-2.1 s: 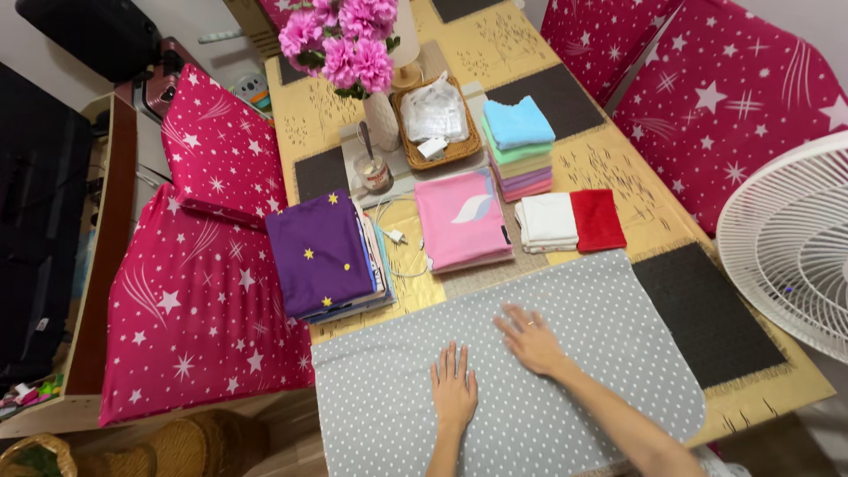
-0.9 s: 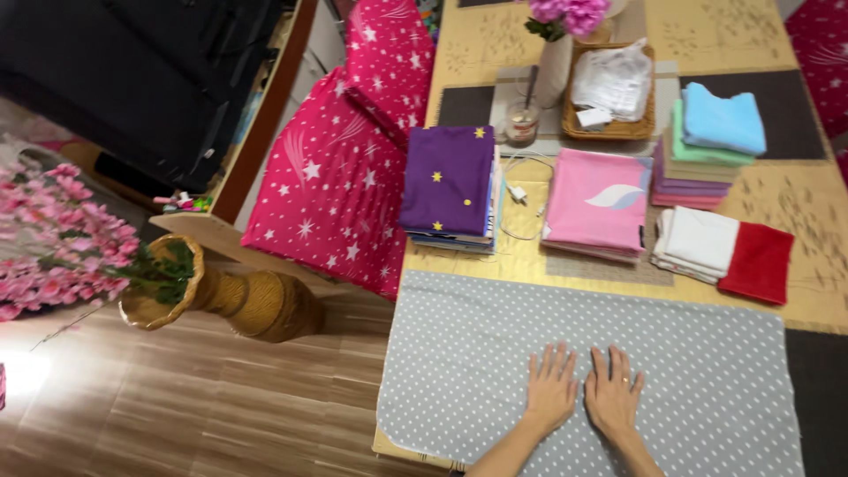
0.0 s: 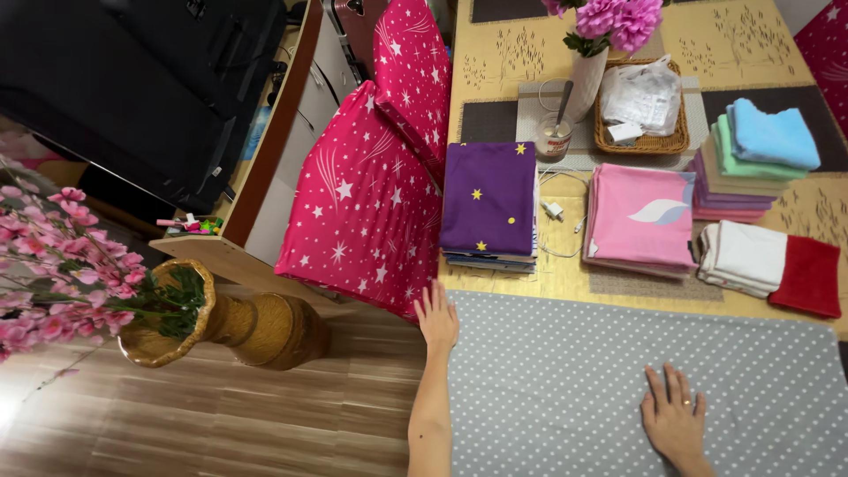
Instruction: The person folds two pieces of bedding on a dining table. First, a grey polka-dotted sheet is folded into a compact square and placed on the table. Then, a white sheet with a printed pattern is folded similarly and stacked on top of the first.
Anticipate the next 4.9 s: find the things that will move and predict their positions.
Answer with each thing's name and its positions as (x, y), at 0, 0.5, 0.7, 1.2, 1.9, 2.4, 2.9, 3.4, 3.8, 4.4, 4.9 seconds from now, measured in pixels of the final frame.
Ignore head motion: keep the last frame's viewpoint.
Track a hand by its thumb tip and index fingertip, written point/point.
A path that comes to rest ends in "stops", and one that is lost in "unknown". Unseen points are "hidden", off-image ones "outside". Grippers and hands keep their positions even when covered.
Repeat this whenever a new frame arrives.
left hand: (452, 302)/(439, 281) (477, 325)/(470, 301) (473, 324)/(465, 299) (515, 324)/(509, 298) (533, 317)/(526, 290) (537, 318)/(529, 291) (604, 323)/(595, 296) (484, 301)/(468, 278) (426, 304)/(434, 275) (444, 401)/(449, 372) (400, 345)/(422, 331)
right hand: (645, 392)/(650, 361) (488, 327)/(489, 302) (545, 319)/(548, 294) (531, 328)/(537, 302) (755, 319)/(768, 292) (830, 325)/outside (661, 334)/(662, 301) (669, 328)/(675, 295) (545, 370)/(553, 342) (482, 463)/(499, 434) outside/(418, 451)

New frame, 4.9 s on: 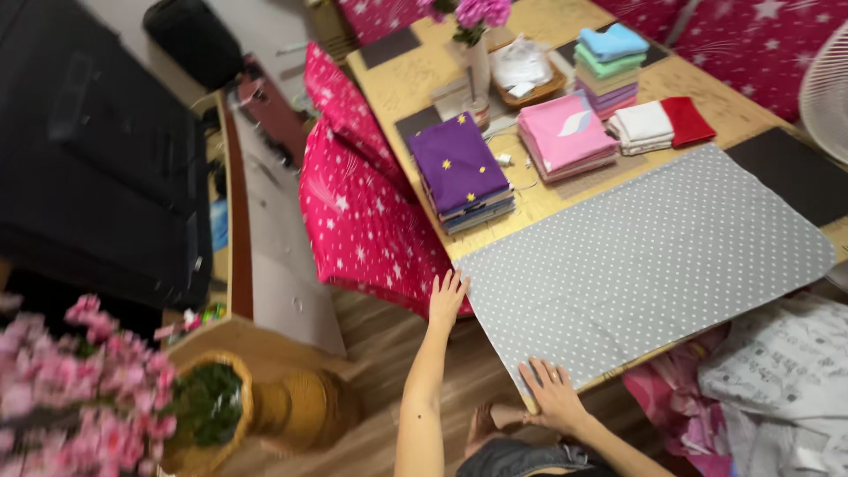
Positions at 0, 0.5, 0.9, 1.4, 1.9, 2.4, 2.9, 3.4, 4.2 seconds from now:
grey polka-dotted sheet: (643, 265) (643, 265) (643, 265) (633, 262) (634, 248) (643, 246) (667, 242) (674, 235) (646, 256)
left hand: (456, 298)/(469, 274) (451, 272)/(474, 261) (442, 261)/(446, 263) (509, 191)/(512, 183) (601, 147)/(595, 141) (636, 129)/(632, 124) (681, 115)/(676, 111) (695, 127)/(692, 111) (598, 269)/(576, 252)
right hand: (525, 421)/(520, 364) (492, 376)/(497, 359) (498, 365)/(502, 361) (615, 313)/(630, 303) (714, 276)/(727, 264) (760, 253)/(775, 242) (802, 232)/(817, 221) (825, 221)/(846, 211) (698, 240)/(691, 218)

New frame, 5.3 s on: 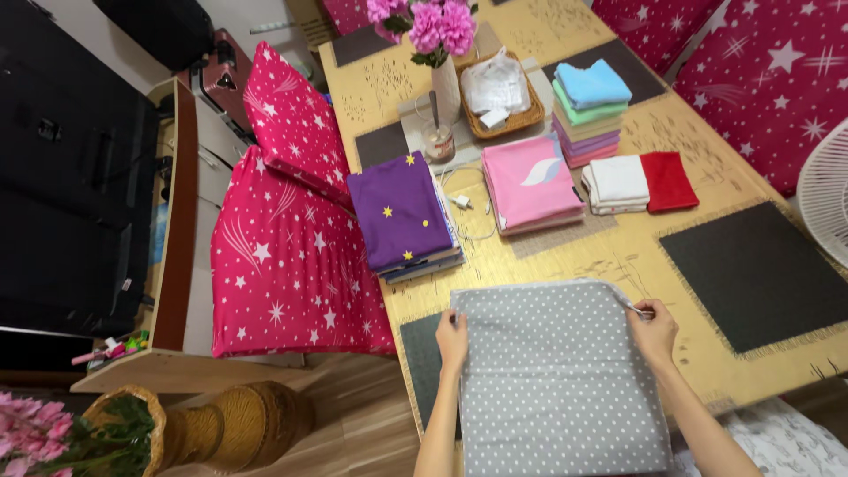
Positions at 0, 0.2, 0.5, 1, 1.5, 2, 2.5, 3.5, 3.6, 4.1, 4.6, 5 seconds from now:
grey polka-dotted sheet: (559, 378) (555, 372) (553, 371) (552, 375) (552, 375) (552, 375) (552, 375) (552, 375) (552, 375) (552, 375) (552, 375) (550, 414)
left hand: (463, 314)/(455, 310) (459, 306)/(452, 305) (453, 302)/(449, 305) (461, 323)/(467, 293) (460, 312)/(446, 289) (490, 374)/(479, 347) (486, 378)/(475, 352) (480, 398)/(465, 374) (479, 400)/(464, 375) (478, 398)/(463, 374) outside/(493, 455) outside
right hand: (627, 305)/(636, 303) (615, 293)/(625, 290) (608, 288)/(621, 287) (585, 310)/(604, 281) (560, 346)/(570, 316) (581, 377)/(591, 346) (522, 407)/(520, 378) (589, 396)/(604, 366) (569, 397)/(582, 367) (562, 372)/(562, 343) outside/(626, 443) outside

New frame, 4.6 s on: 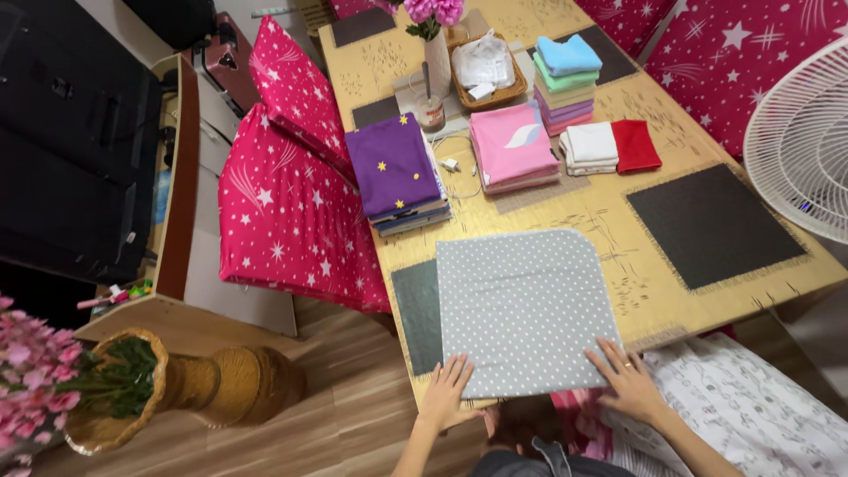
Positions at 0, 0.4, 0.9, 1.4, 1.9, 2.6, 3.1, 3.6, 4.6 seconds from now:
grey polka-dotted sheet: (526, 313) (522, 342) (520, 311) (517, 309) (517, 304) stops
left hand: (476, 413)/(468, 365) (456, 442)/(461, 428) (429, 299)/(427, 300) (430, 282)/(427, 282) (430, 276)/(427, 276) (492, 286)/(488, 270) (457, 291)/(445, 270) stops
right hand: (595, 392)/(583, 346) (616, 398)/(609, 383) (587, 265)/(590, 259) (568, 256)/(582, 251) (569, 250)/(573, 249) (557, 255)/(580, 245) (557, 257)/(581, 239) (510, 283)/(510, 266) (551, 289)/(566, 265)

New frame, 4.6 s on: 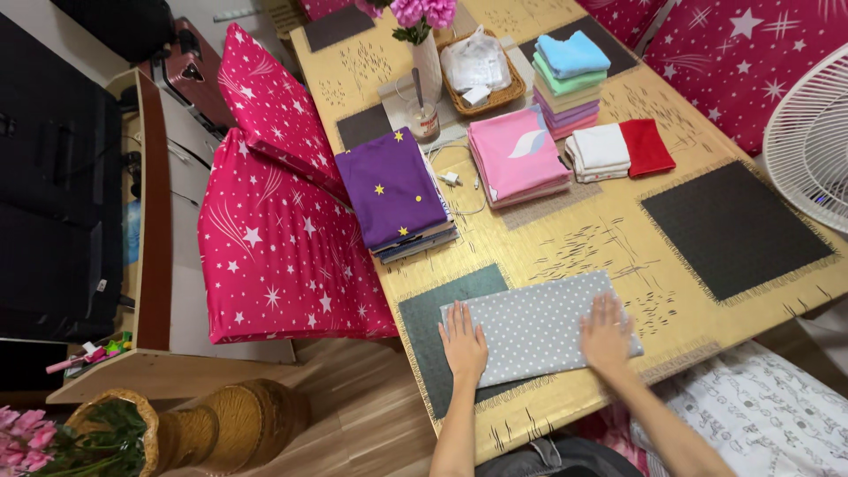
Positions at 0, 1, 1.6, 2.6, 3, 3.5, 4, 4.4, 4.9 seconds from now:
grey polka-dotted sheet: (541, 329) (541, 329) (541, 329) (541, 329) (541, 329) (541, 329) (537, 328) (528, 294) (528, 309)
left hand: (477, 326)/(461, 303) (595, 381)/(592, 352) (488, 393)/(469, 370) (491, 389)/(471, 365) (513, 377)/(498, 350) (541, 313)/(534, 290) (464, 318)/(463, 299) (448, 302)/(444, 287) (477, 386)/(477, 378)
right hand: (579, 319)/(594, 292) (604, 345)/(610, 314) (577, 351)/(581, 318) (497, 342)/(490, 316) (568, 299)/(573, 272) (566, 301)/(569, 273) (582, 293)/(573, 264) (600, 259)/(595, 242) (618, 336)/(609, 310)

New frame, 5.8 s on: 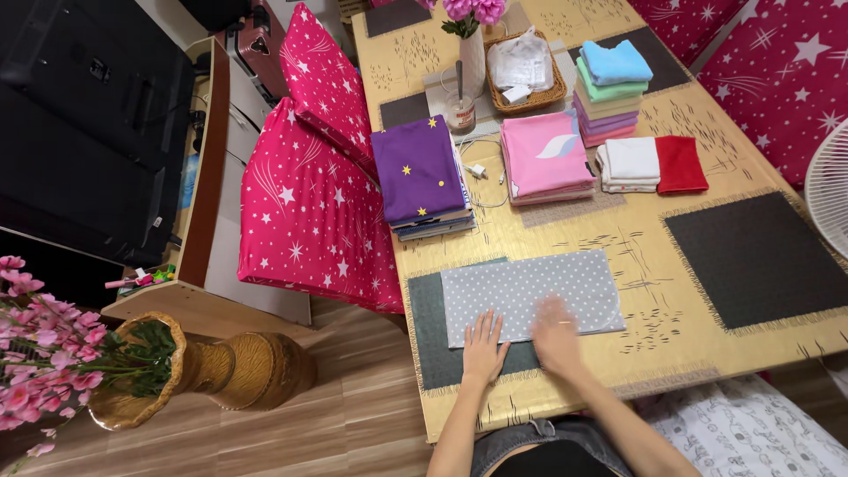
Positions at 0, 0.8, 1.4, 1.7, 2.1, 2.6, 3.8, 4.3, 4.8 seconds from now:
grey polka-dotted sheet: (531, 298) (531, 298) (531, 298) (531, 298) (531, 298) (531, 298) (587, 278) stops
left hand: (509, 342)/(499, 315) (508, 339)/(498, 313) (522, 327)/(506, 305) (556, 285)/(549, 263) (495, 278)/(490, 258) (464, 299)/(434, 288) (578, 294)/(565, 262) (579, 306)/(565, 264) (580, 307)/(564, 269)
right hand: (535, 324)/(543, 298) (506, 301)/(502, 278) (572, 260)/(580, 235) (571, 258)/(578, 233) (568, 262)/(575, 236) (557, 254)/(562, 244) (614, 269)/(619, 247) (614, 278)/(619, 259) (616, 283)/(625, 263)

